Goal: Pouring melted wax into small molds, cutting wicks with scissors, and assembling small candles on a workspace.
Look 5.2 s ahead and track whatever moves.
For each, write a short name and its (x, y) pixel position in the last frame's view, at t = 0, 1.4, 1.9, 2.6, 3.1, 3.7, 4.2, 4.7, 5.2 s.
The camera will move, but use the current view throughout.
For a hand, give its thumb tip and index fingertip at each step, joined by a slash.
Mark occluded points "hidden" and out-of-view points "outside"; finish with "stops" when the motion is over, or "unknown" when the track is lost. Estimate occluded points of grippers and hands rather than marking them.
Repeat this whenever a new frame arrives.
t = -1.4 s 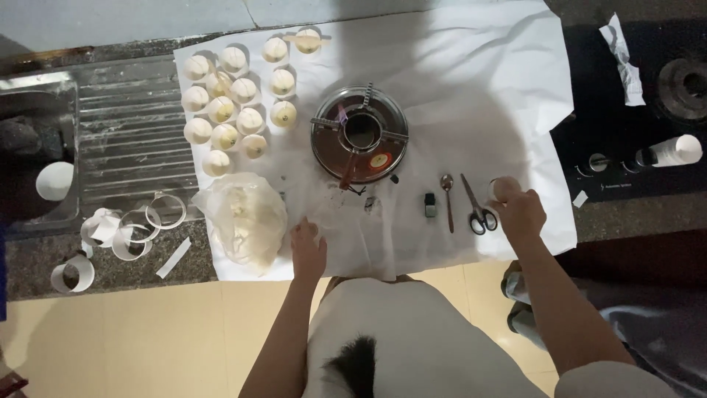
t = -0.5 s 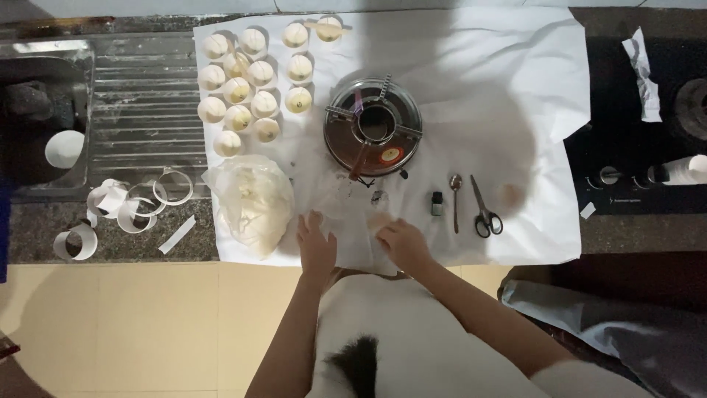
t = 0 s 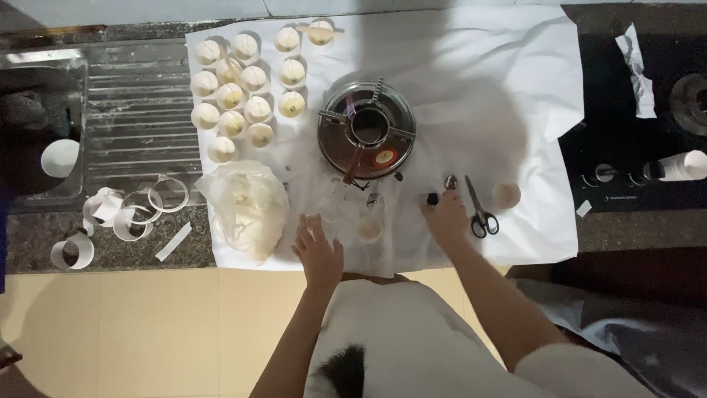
small dark oil bottle: (433, 206) (400, 235) (409, 224) (423, 121) (413, 122) (418, 131) (395, 209) (384, 235) (421, 130)
black bottle cap: (432, 198) (381, 235) (351, 226) (273, 342) (287, 362) (296, 361) (311, 333) (349, 258) (297, 280)
left hand: (336, 242)/(317, 216) (372, 233)/(373, 209) (344, 208)/(354, 240) (263, 328)/(280, 350) (278, 347)/(291, 371) (290, 350)/(297, 358) (295, 276)/(306, 276) (382, 249)/(378, 231) (309, 270)/(315, 266)
right hand: (422, 201)/(443, 202) (395, 242)/(396, 230) (411, 231)/(409, 214) (426, 118)/(427, 128) (412, 116)/(415, 134) (425, 126)/(422, 132) (409, 204)/(399, 211) (404, 230)/(395, 247) (420, 129)/(422, 130)

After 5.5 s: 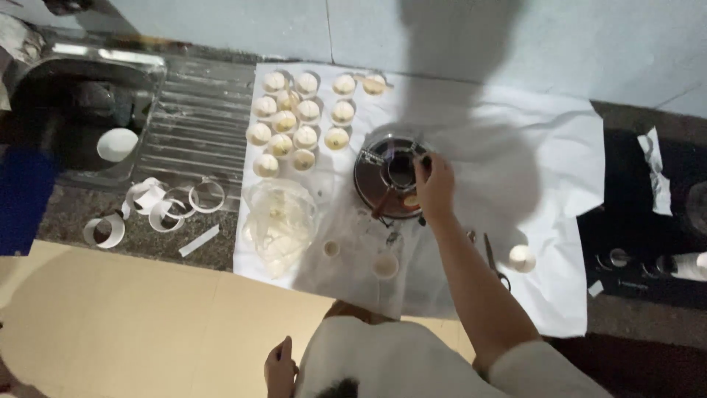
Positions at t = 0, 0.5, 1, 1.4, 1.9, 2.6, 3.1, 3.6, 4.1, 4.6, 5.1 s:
small dark oil bottle: (424, 164) (446, 172) (410, 271) (437, 282) (440, 316) (438, 330) (432, 333) (454, 292) (458, 267) stops
black bottle cap: (278, 355) (315, 319) (381, 253) (423, 279) (448, 312) (445, 323) (441, 326) (451, 277) (457, 256) stops
left hand: (288, 343)/(292, 350) (299, 325)/(299, 315) (380, 257)/(387, 255) (432, 289)/(433, 276) (465, 326)/(476, 305) (466, 340)/(464, 323) (460, 346)/(465, 324) (367, 304)/(382, 304) (339, 319)/(355, 313) (339, 302)/(349, 294) (335, 233)/(338, 219)
right hand: (417, 165)/(427, 157) (452, 173)/(447, 173) (430, 269)/(415, 275) (454, 286)/(436, 278) (447, 297)/(443, 328) (437, 311)/(447, 356) (419, 325)/(434, 348) (462, 286)/(453, 288) (451, 266)/(461, 270) (443, 268)/(468, 267) (451, 307)/(468, 304)

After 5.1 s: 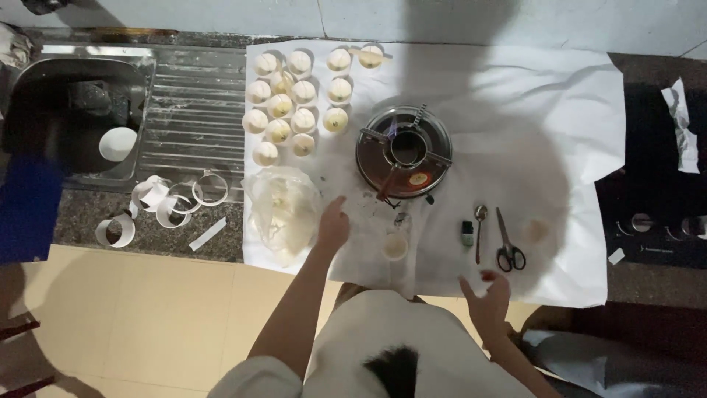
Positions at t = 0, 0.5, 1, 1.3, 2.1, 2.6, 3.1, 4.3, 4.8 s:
plastic bag of wax flakes: (283, 213) (269, 209) (267, 204) (276, 219) stops
small roll of white tape: (339, 233) (339, 233) (339, 233) (338, 233) (335, 234) (361, 202) (569, 377) outside outside
candle wick with metal tab: hidden hidden hidden hidden hidden (478, 252) outside outside outside
left hand: (341, 212)/(343, 197) (317, 204)/(315, 197) (321, 188)/(324, 187) (367, 245)/(369, 241) (345, 240)/(338, 221) (371, 215)/(350, 191) (554, 370)/(575, 291) (511, 359)/(513, 359) (529, 390)/(537, 384)
right hand: (463, 278)/(481, 273) (463, 291)/(475, 289) (464, 297)/(470, 305) (428, 269)/(412, 282) (425, 272)/(425, 281) (464, 259)/(463, 252) (642, 293)/outside (586, 390)/outside (557, 351)/(572, 385)

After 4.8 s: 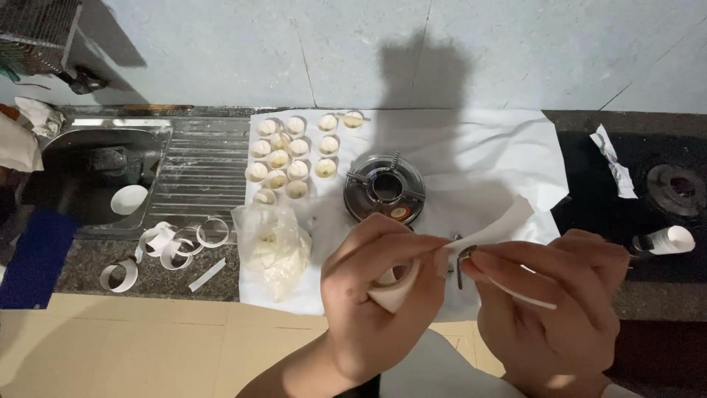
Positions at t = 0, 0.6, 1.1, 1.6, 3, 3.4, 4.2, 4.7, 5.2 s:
short white paper cup: (382, 274) (382, 274) (382, 274) (382, 274) (382, 274) (382, 274) (382, 274) (378, 280) (379, 258)
small roll of white tape: (392, 283) (381, 271) (374, 287) (368, 277) (357, 257) (338, 264) (330, 266) stops
candle wick with metal tab: (510, 291) (461, 260) (416, 264) (404, 275) hidden (400, 268) (440, 284) (435, 288) (428, 260)
left hand: (442, 251)/(444, 243) (421, 249)/(430, 253) (396, 279)/(397, 293) (392, 278)/(396, 284) (378, 256)/(380, 254) (349, 261)/(353, 263) (363, 292)/(358, 261) (386, 293)/(376, 270) (399, 281)/(377, 238)
right hand: (471, 251)/(478, 264) (433, 242)/(445, 250) (405, 270)/(410, 275) (403, 276)/(395, 283) (387, 258)/(374, 263) (402, 265)/(401, 269) (442, 280)/(440, 287) (438, 285)/(433, 290) (412, 264)/(406, 261)

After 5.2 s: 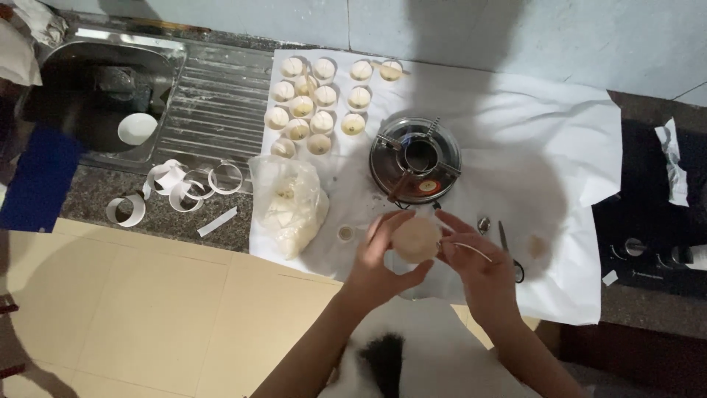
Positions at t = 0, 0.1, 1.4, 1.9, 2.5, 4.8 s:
short white paper cup: (415, 239) (429, 237) (437, 279) (416, 284) (386, 245) (383, 242)
candle wick with metal tab: (466, 247) (474, 251) (436, 289) (417, 293) (386, 247) (381, 243)
left hand: (429, 264)/(413, 214) (441, 267)/(420, 207) (442, 286)/(429, 219) (426, 304)/(423, 242) (389, 262)/(384, 234) outside
right hand: (447, 249)/(440, 244) (451, 249)/(446, 246) (432, 267)/(436, 269) (416, 286)/(411, 279) (452, 282)/(448, 265) unknown

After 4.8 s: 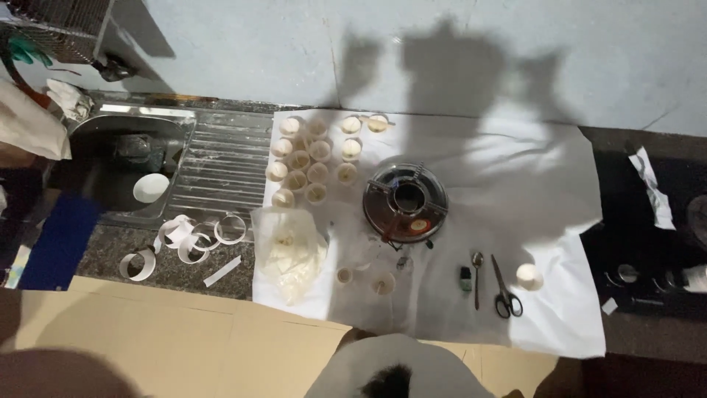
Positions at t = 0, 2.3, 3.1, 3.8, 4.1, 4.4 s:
wooden popsicle stick: (305, 140) (315, 127) (417, 277) (410, 282) (407, 281) (399, 288)
left hand: outside/(72, 63) (319, 159)/(312, 168) (415, 288)/(415, 291) (378, 298)/(372, 284) (376, 307)/(371, 285) (375, 298)/(377, 292)

